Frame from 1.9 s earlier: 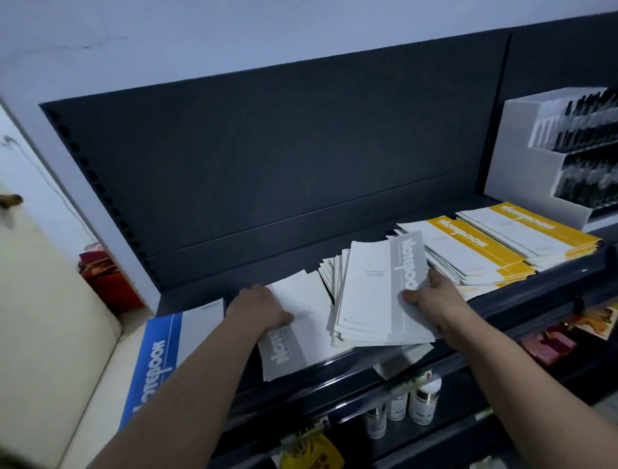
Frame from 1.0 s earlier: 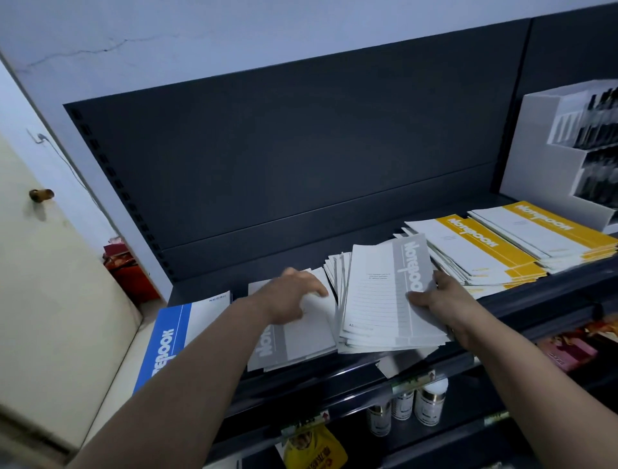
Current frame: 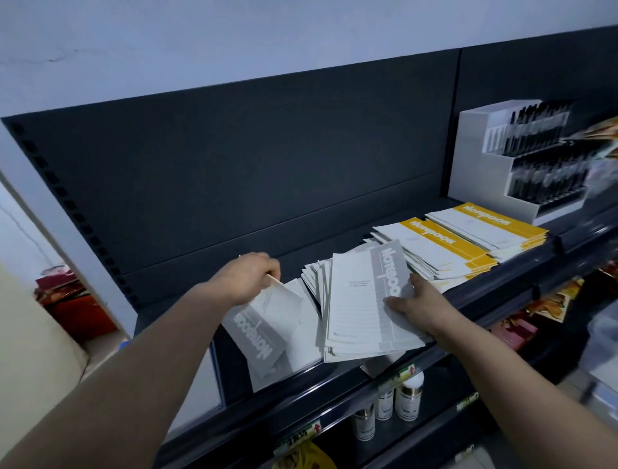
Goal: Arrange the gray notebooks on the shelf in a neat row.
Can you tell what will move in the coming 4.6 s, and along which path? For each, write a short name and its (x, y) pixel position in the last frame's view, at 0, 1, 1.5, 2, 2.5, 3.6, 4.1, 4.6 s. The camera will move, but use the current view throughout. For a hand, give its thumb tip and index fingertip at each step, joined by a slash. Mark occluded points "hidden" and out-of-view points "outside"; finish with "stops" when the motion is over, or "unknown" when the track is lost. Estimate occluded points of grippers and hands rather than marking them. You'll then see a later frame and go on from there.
stack of gray notebooks: (370, 303) (370, 303) (374, 296) (374, 299) (378, 311) (357, 298) (375, 332) (286, 258)
gray notebook: (263, 324) (370, 300) hidden hidden hidden hidden hidden hidden
gray notebook: (295, 343) (295, 343) (284, 337) (275, 340) (344, 241) (360, 294) hidden hidden
gray notebook: hidden hidden hidden hidden (288, 335) (288, 323) (349, 281) hidden
left hand: (265, 277)/(273, 283) (317, 289)/(303, 297) (281, 322)/(316, 309) (275, 300)/(289, 297) (308, 249)/(310, 252) (293, 324)/(263, 319) (311, 266)/(309, 278) (277, 268)/(252, 250)
right hand: (385, 297)/(394, 287) (396, 308)/(394, 273) (397, 301)/(398, 269) (402, 303)/(402, 272) (399, 286)/(396, 274) (383, 302)/(382, 276) (388, 269)/(381, 275) (323, 273)/(320, 230)

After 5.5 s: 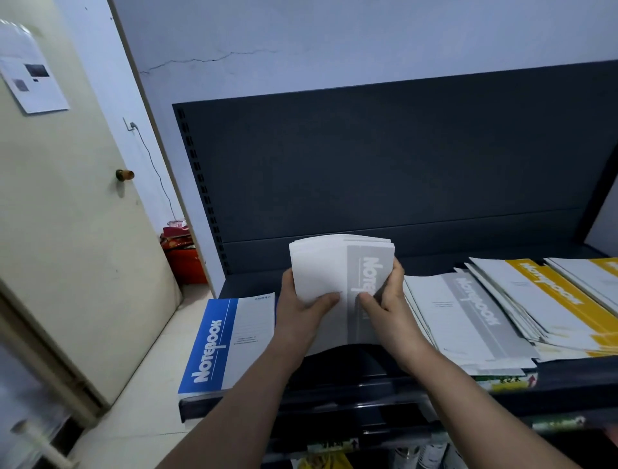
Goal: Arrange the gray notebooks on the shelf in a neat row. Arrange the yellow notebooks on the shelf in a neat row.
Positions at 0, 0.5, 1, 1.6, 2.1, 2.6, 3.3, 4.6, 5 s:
stack of gray notebooks: (342, 288) (342, 291) (330, 306) (332, 334) (319, 336) (331, 328) (330, 347) (364, 330) (364, 330)
stack of gray notebooks: (464, 319) (464, 319) (464, 319) (464, 319) (464, 319) (464, 319) (464, 319) (444, 312) (433, 267)
left hand: (339, 296)/(311, 269) (323, 302)/(303, 272) (316, 303)/(295, 276) (314, 326)/(291, 325) (257, 302)/(250, 288) (232, 333)/(220, 326) (347, 301)/(353, 297) (435, 312)/(421, 306) (409, 270)/(408, 268)
right hand: (361, 297)/(377, 246) (371, 306)/(394, 258) (362, 302)/(367, 257) (361, 328)/(368, 300) (332, 317)/(322, 299) (273, 337)/(279, 343) (393, 323)/(377, 309) (470, 337)/(471, 321) (487, 279)/(494, 246)

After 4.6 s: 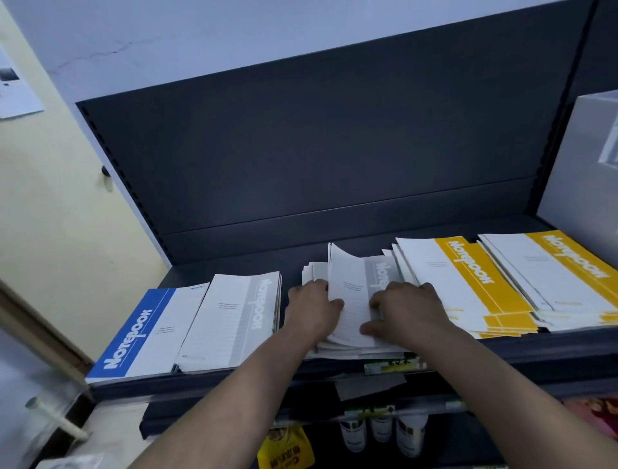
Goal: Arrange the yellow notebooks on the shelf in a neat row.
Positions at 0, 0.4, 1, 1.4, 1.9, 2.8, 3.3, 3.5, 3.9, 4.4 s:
stack of gray notebooks: (357, 295) (342, 251) (403, 288) (402, 286) (420, 295) (450, 274) (481, 291) (496, 305) (472, 329) (484, 318)
gray notebook: hidden (356, 326) (338, 305) (336, 292) (363, 254) hidden hidden hidden hidden hidden
gray notebook: hidden hidden hidden hidden (343, 326) (355, 317) (346, 321) stops
left hand: (337, 296)/(330, 290) (306, 256)/(306, 254) (319, 305)/(305, 301) (323, 289)/(310, 290) (327, 263)/(331, 266) (348, 301)/(382, 288) (358, 295)/(378, 296) (371, 299)/(388, 297) (373, 297)/(385, 302) (373, 295)/(382, 296)
right hand: (359, 321)/(371, 304) (377, 262)/(395, 227) (439, 279)/(431, 267) (443, 282)/(435, 269) (452, 284)/(448, 274) (482, 279)/(482, 262) (512, 299)/(514, 288) (526, 316)/(533, 304) (506, 346)/(535, 318) (525, 341)/(568, 297)

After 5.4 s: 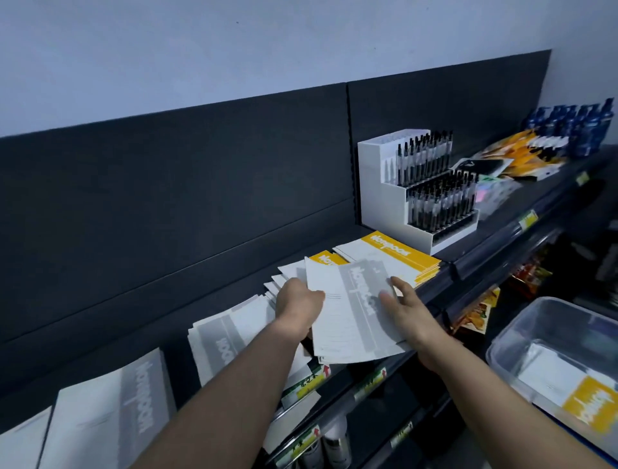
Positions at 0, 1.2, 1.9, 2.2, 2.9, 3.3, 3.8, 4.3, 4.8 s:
stack of gray notebooks: (372, 314) (347, 303) (353, 299) (340, 300) (328, 290) (309, 305) (343, 306) (318, 299) (321, 301)
gray notebook: (237, 337) (252, 309) hidden hidden hidden hidden hidden hidden hidden
gray notebook: hidden (247, 376) (255, 366) (243, 372) (235, 363) (207, 346) (322, 310) hidden hidden
left hand: (318, 294)/(313, 301) (236, 277)/(240, 273) (261, 323)/(284, 320) (253, 344)/(264, 326) (212, 347)/(182, 338) (178, 339)/(159, 344) (283, 305)/(277, 314) (218, 363)/(191, 367) (193, 347)/(183, 357)
right hand: (379, 291)/(389, 277) (370, 306)/(381, 283) (373, 296)/(380, 284) (361, 297)/(366, 283) (347, 290)/(354, 275) (329, 297)/(331, 280) (344, 273)/(338, 284) (335, 294)/(334, 276) (339, 296)/(339, 280)

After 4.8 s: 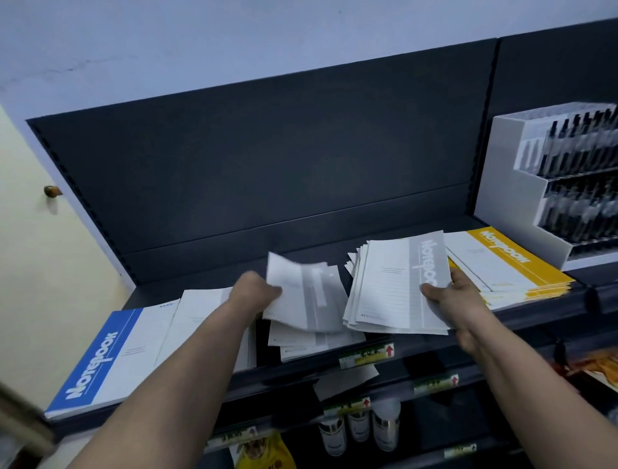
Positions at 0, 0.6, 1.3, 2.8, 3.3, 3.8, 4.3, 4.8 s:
stack of gray notebooks: (401, 284) (400, 293) (416, 312) (400, 295) (404, 299) (411, 320) (330, 253) (301, 265)
gray notebook: (304, 335) (306, 287) (391, 289) (395, 289) hidden hidden hidden hidden
thin bunch of gray notebooks: hidden (303, 348) (303, 348) (322, 306) (335, 238) (397, 289) hidden hidden
left hand: (277, 290)/(268, 295) (272, 280)/(271, 282) (350, 289)/(358, 281) (323, 317)/(292, 306) (309, 237)/(305, 230) (369, 283)/(354, 279) (320, 255)/(301, 237) (297, 275)/(271, 248)
right hand: (422, 285)/(427, 269) (419, 291)/(423, 273) (425, 277)/(427, 269) (421, 295)/(423, 275) (423, 293)/(426, 279) (439, 266)/(428, 276) (360, 267)/(359, 235) (322, 257)/(330, 232)

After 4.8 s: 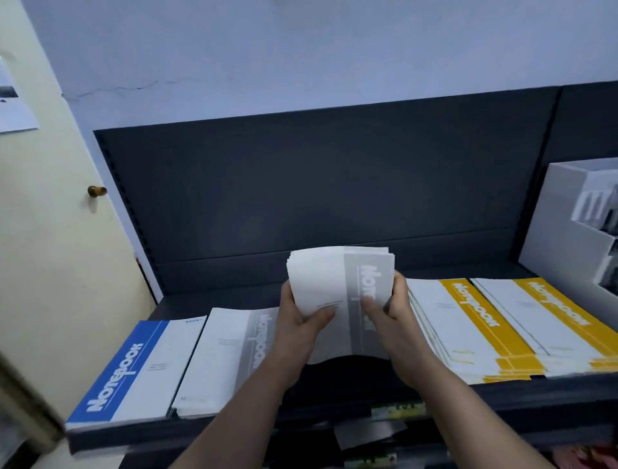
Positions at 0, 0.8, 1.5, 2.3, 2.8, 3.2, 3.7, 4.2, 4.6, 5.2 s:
stack of gray notebooks: (342, 300) (344, 296) (333, 347) (334, 356) (328, 337) stops
stack of yellow notebooks: (465, 324) (465, 324) (465, 324) (465, 324) (465, 324) (446, 321) (452, 314) (454, 286) (476, 299) (494, 318)
left hand: (336, 311)/(310, 278) (328, 303)/(313, 278) (319, 338)/(302, 333) (321, 332)/(306, 322) (401, 309)/(410, 309) (414, 314)/(418, 317) (448, 302)/(447, 304) (442, 284)/(437, 277) (464, 300)/(455, 293) (444, 329)/(424, 328)
right hand: (365, 294)/(375, 268) (372, 292)/(381, 248) (347, 332)/(370, 304) (361, 322)/(355, 313) (493, 325)/(480, 316) (486, 332)/(476, 318) (485, 334)/(479, 318) (506, 297)/(498, 272) (522, 309)/(520, 277) (555, 324)/(552, 281)

